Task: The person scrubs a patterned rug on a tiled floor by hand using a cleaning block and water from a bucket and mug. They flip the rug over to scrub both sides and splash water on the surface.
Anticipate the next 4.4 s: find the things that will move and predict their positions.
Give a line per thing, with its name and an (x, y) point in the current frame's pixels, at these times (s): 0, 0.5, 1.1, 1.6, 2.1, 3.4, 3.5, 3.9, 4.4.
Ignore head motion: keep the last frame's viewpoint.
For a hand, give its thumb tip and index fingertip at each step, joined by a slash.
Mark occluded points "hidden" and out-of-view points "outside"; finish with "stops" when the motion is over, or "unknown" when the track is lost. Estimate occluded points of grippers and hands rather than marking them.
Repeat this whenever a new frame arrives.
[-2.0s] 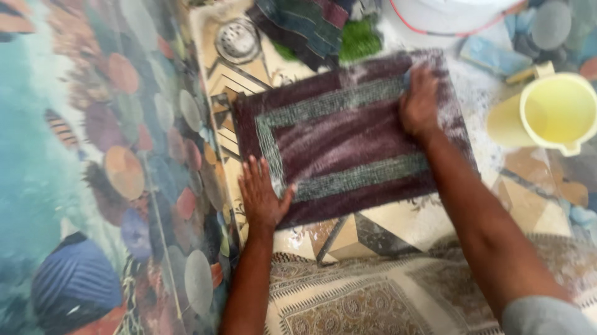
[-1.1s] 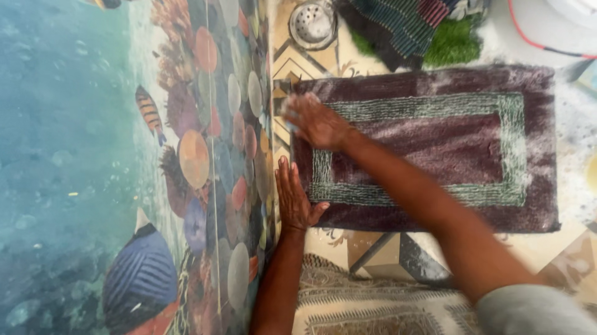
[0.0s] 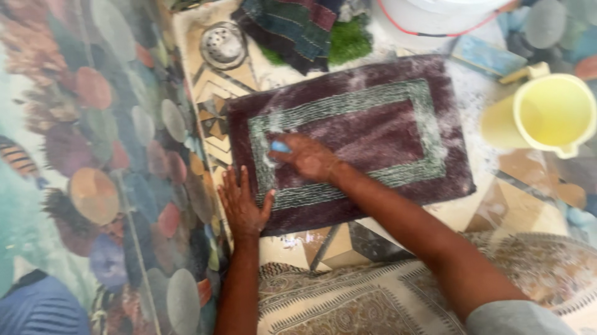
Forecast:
blue soap bar: (282, 147) (511, 56) (502, 51) stops
left hand: (273, 189)/(242, 167) (272, 188)/(243, 166) (289, 180)/(250, 157) (291, 182)/(257, 163) (301, 181)/(268, 161) (292, 173)/(258, 158) (291, 173)/(255, 158) (310, 179)/(277, 155) (280, 172)/(249, 157)
right hand: (285, 158)/(272, 144) (484, 63)/(491, 35) (384, 140)/(416, 114) (399, 158)/(437, 142) (385, 136)/(421, 108) (326, 180)/(341, 134) (354, 165)/(384, 130) (340, 170)/(352, 122) (341, 159)/(343, 125)

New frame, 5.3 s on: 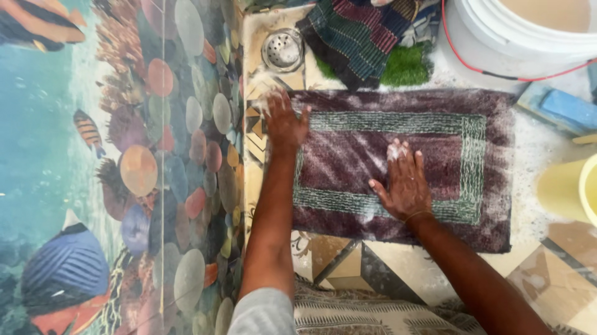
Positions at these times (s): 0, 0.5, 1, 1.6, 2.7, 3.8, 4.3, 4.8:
maroon rug with green border: (387, 166) (384, 167) (384, 166) (382, 166) (371, 157) (373, 165) (368, 166) (367, 160)
left hand: (321, 112)/(299, 91) (317, 106)/(294, 85) (326, 96)/(296, 80) (335, 223)/(314, 184) (293, 192)/(260, 166) (309, 183)/(278, 160) stops
right hand: (372, 180)/(394, 148) (371, 178)/(394, 148) (373, 176)/(399, 144) (373, 175)/(397, 152) (262, 110)/(270, 78) (350, 178)/(374, 160) (404, 112)/(441, 101) (436, 187)/(491, 182)

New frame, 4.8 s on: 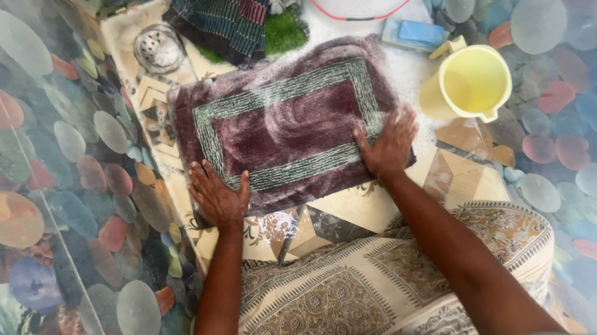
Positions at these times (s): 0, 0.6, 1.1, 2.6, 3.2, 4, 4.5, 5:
maroon rug with green border: (287, 128) (290, 123) (297, 122) (298, 129) (298, 134) (298, 136) (293, 138) (297, 136)
green artificial grass mat: (284, 33) (284, 33) (284, 33) (284, 33) (284, 33) (284, 33) (284, 33) outside
dark multicolored striped cloth: (224, 25) (224, 25) (224, 25) (224, 25) (224, 25) (224, 25) (217, 20) (256, 3)
left hand: (245, 172)/(202, 163) (231, 174)/(192, 165) (251, 171)/(209, 162) (235, 97)/(198, 82) (239, 107)/(201, 95) (266, 138)/(227, 119) (215, 35)/(199, 50) outside
right hand: (357, 129)/(399, 106) (237, 139)/(245, 109) (330, 109)/(363, 74) (336, 113)/(361, 82) (335, 113)/(358, 85) (335, 115)/(358, 86) stops

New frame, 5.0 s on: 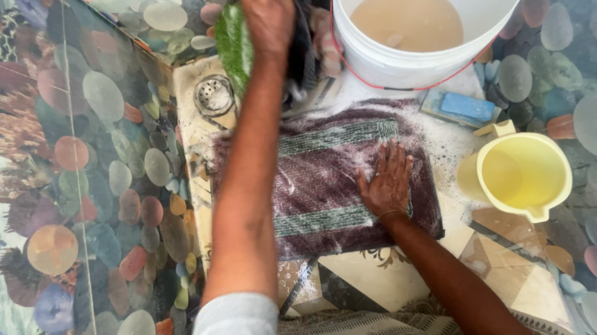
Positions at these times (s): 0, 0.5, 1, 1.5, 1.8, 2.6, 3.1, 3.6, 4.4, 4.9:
maroon rug with green border: (322, 180) (321, 180) (321, 177) (323, 173) (323, 180) (318, 192) (320, 189) (320, 191) (326, 188) (325, 188)
green artificial grass mat: (236, 47) (267, 57) (296, 55) (277, 46) (280, 75) (280, 75) (280, 75) (280, 75) (270, 54) (265, 43)
dark multicolored striped cloth: (298, 61) (323, 102) (323, 102) (323, 102) (323, 102) (323, 102) (323, 102) (323, 102) (333, 83) (317, 87)
left hand: outside/(284, 1) (301, 102)/(244, 86) (359, 90)/(328, 69) (339, 93)/(303, 49) (296, 190)/(267, 161) (289, 236)/(262, 205) (289, 230)/(260, 201) stops
right hand: (360, 168)/(386, 142) (360, 167)/(385, 143) (359, 167)/(386, 142) (358, 166)/(387, 139) (340, 189)/(359, 146) (278, 229)/(282, 192) (315, 163)/(338, 134) (352, 141)/(390, 112) (333, 58)/(339, 38) (316, 42)/(319, 30)

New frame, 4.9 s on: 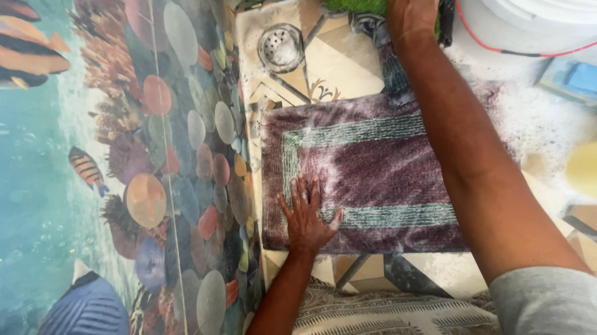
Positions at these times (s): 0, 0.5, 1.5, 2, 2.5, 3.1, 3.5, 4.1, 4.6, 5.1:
maroon rug with green border: (387, 175) (386, 178) (377, 175) (384, 173) (385, 176) (386, 173) (440, 135) (389, 170) (388, 168) (388, 173)
green artificial grass mat: (359, 6) (365, 18) (383, 27) stops
dark multicolored striped cloth: (392, 65) (391, 84) (394, 74) stops
left hand: (341, 211)/(313, 179) (339, 208)/(312, 178) (315, 134)/(279, 111) (339, 188)/(307, 153) (322, 166)/(279, 142) (284, 136)/(279, 122) (245, 159)/(240, 156) (313, 231)/(295, 216) (323, 209)/(284, 178) (317, 213)/(288, 182)
right hand: (396, 14)/outside (385, 46)/(388, 15) (430, 140)/(459, 101) (449, 188)/(490, 177) (468, 147)/(517, 123) (464, 124)/(469, 124) outside (498, 217)/(505, 213) (425, 183)/(449, 158) (357, 200)/(371, 170)

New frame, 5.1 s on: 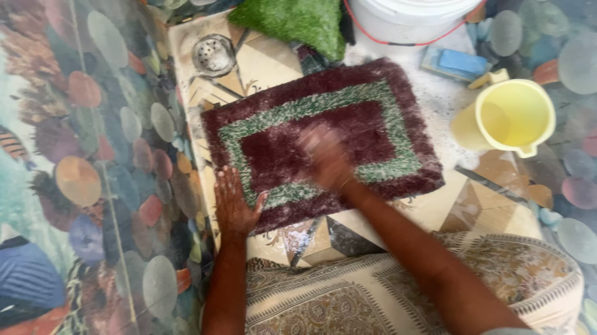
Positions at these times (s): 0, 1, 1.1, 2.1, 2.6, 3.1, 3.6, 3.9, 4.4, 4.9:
maroon rug with green border: (319, 144) (315, 143) (318, 147) (324, 141) (320, 142) (323, 162) (329, 156) (325, 157) (325, 161) (322, 163)
dark multicolored striped cloth: (315, 61) (315, 61) (315, 61) (315, 61) (315, 61) (315, 61) (304, 37) (321, 59) stops
left hand: (264, 194)/(232, 169) (263, 190)/(231, 165) (262, 189)/(232, 165) (334, 174)/(322, 145) (262, 194)/(220, 176) (265, 202)/(237, 176) (266, 197)/(238, 170) (264, 197)/(234, 171) unknown
right hand: (293, 171)/(300, 142) (328, 159)/(330, 113) (331, 152)/(338, 105) (337, 108)/(345, 74) (337, 112)/(353, 77) (331, 139)/(354, 97) (314, 50)/(326, 36) (241, 163)/(244, 127) (337, 108)/(370, 76) (370, 113)/(397, 80)

